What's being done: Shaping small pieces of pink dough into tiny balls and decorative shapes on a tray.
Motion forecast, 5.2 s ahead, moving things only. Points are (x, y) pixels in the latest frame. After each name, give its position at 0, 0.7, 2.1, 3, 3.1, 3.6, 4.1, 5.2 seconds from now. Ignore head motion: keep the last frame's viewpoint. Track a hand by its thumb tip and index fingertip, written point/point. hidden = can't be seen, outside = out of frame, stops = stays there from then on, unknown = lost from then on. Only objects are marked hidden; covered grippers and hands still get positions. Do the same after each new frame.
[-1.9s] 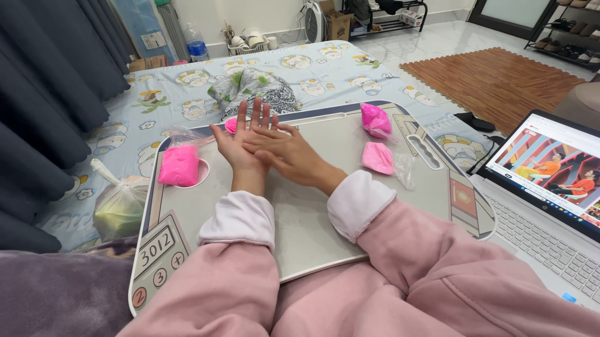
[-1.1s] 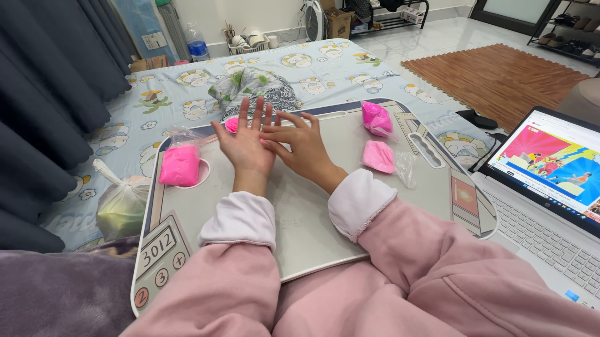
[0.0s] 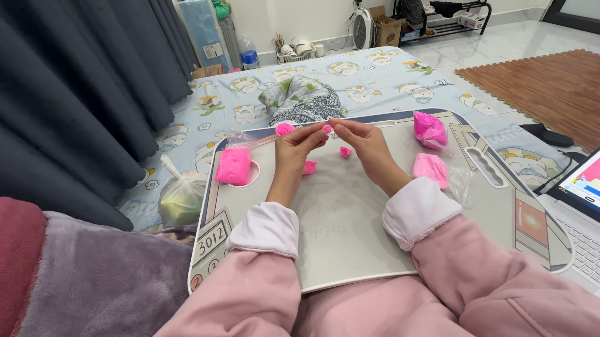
pink dough petal: (327, 128) (330, 130) (334, 138) (331, 139) (332, 140) (331, 139) (332, 140) (337, 142)
left hand: (326, 132)/(323, 121) (332, 135)/(328, 130) (341, 147)/(336, 136) (336, 142)/(334, 139) (334, 144)/(332, 141) (338, 142)/(337, 140) (346, 147)/(342, 140) (341, 148)/(338, 145)
right hand: (331, 123)/(329, 120) (338, 119)/(329, 122) (332, 134)/(331, 136) (332, 134)/(330, 132) (333, 130)/(331, 125) (334, 131)/(330, 133) (332, 131)/(329, 137) (334, 136)/(335, 134)

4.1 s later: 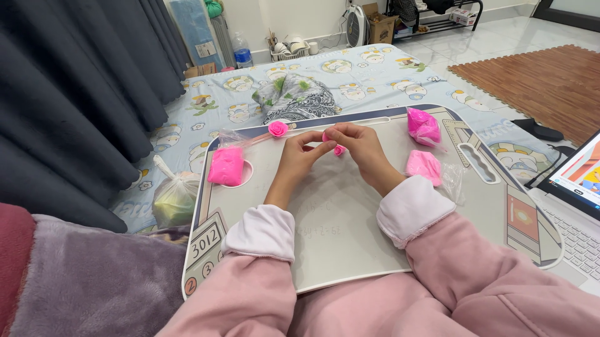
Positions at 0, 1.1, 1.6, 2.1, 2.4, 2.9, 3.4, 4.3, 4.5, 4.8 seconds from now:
small pink dough rose: (339, 150) (339, 150) (339, 150) (330, 141) (322, 126) (307, 125) (311, 129) (315, 123) (315, 123) (319, 128)
pink dough petal: (325, 137) (330, 139) (346, 136) (342, 134) (339, 121) (333, 125) (330, 126) (324, 121) stops
left hand: (339, 144)/(335, 136) (334, 144)/(331, 141) (321, 138)/(314, 126) (305, 142)/(307, 127) (328, 141)/(322, 118) (319, 131)/(307, 114) (325, 137)/(313, 125) (327, 132)/(319, 116) (329, 132)/(319, 116) (332, 138)/(323, 122)
right hand: (324, 128)/(322, 134) (327, 133)/(328, 131) (351, 131)/(348, 134) (346, 128)/(338, 133) (348, 114)/(338, 122) (339, 118)/(333, 126) (337, 120)/(331, 125) (332, 117)/(325, 115) stops

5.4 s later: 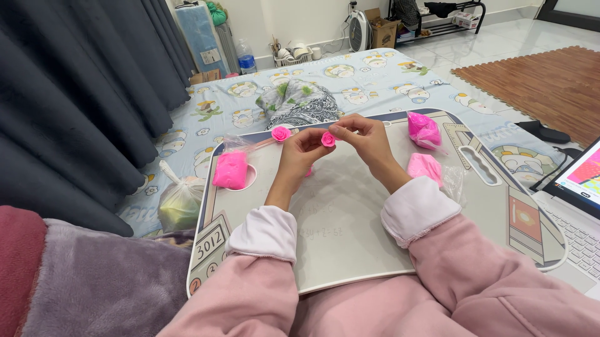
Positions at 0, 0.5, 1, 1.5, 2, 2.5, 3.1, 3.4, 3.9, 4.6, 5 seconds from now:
small pink dough rose: (328, 139) (321, 133) (318, 132) (316, 136) (323, 138) (324, 136) (324, 135) (326, 131) (320, 134) (341, 145) (339, 148)
oblong pink dough lump: (308, 172) (308, 172) (308, 172) (308, 172) (308, 172) (308, 172) (308, 172) (308, 172) (308, 172) (299, 165) (301, 158)
left hand: (340, 149)/(333, 133) (333, 142)/(325, 127) (331, 141)/(319, 128) (332, 143)/(317, 131) (338, 149)/(325, 134) (338, 147)/(324, 130) (333, 147)/(319, 128) (332, 149)/(319, 126) (326, 145)/(313, 127) (309, 167)/(306, 155) (310, 159)/(305, 149)
right hand: (330, 128)/(330, 126) (331, 130)/(329, 126) (326, 140)/(324, 131) (327, 139)/(322, 132) (327, 131)/(325, 125) (329, 143)/(327, 128) (323, 141)/(318, 132) (328, 137)/(323, 131) (323, 140)/(320, 133) (346, 146)/(344, 142) (354, 143)/(352, 138)

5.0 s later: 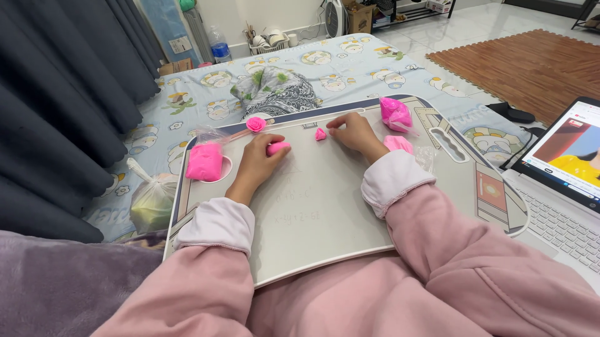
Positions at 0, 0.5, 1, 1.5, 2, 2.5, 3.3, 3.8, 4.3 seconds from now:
oblong pink dough lump: (277, 148) (280, 142) (276, 143) (268, 138) (278, 153) (283, 158) (283, 159) (283, 166) (283, 166)
tiny pink dough ball: hidden hidden hidden (298, 120) (296, 118) (293, 132) hidden hidden hidden
left hand: (288, 149)/(282, 139) (286, 132)/(287, 128) (285, 133)/(284, 131) (279, 129)/(275, 126) (292, 159)/(290, 151) (296, 164)/(293, 155) (293, 162)/(292, 150) (298, 154)/(293, 140) (231, 110)/(264, 105)
right hand: (332, 130)/(330, 125) (290, 135)/(286, 125) (287, 138)/(285, 130) (295, 120)/(295, 116) (297, 120)/(294, 117) (294, 133)/(295, 129) (298, 122)/(293, 120) (295, 120)/(292, 119) (266, 144)/(266, 135)

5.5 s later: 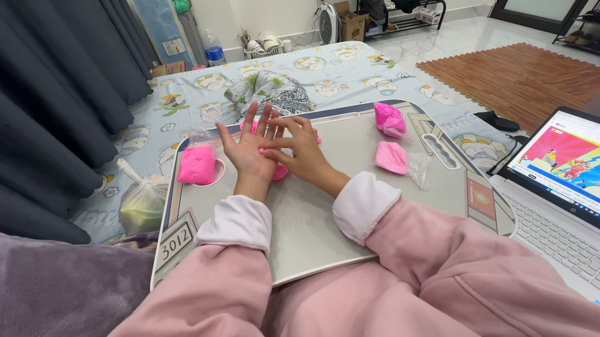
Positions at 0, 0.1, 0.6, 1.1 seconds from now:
tiny pink dough ball: (262, 151) (264, 150) (298, 115) (299, 116)
left hand: (215, 122)/(254, 104) (221, 116)/(262, 102) (297, 123)/(293, 109) (297, 126)/(296, 112)
right hand: (264, 152)/(263, 147) (265, 151)/(265, 146) (296, 113)/(295, 117) (300, 120)/(299, 119)

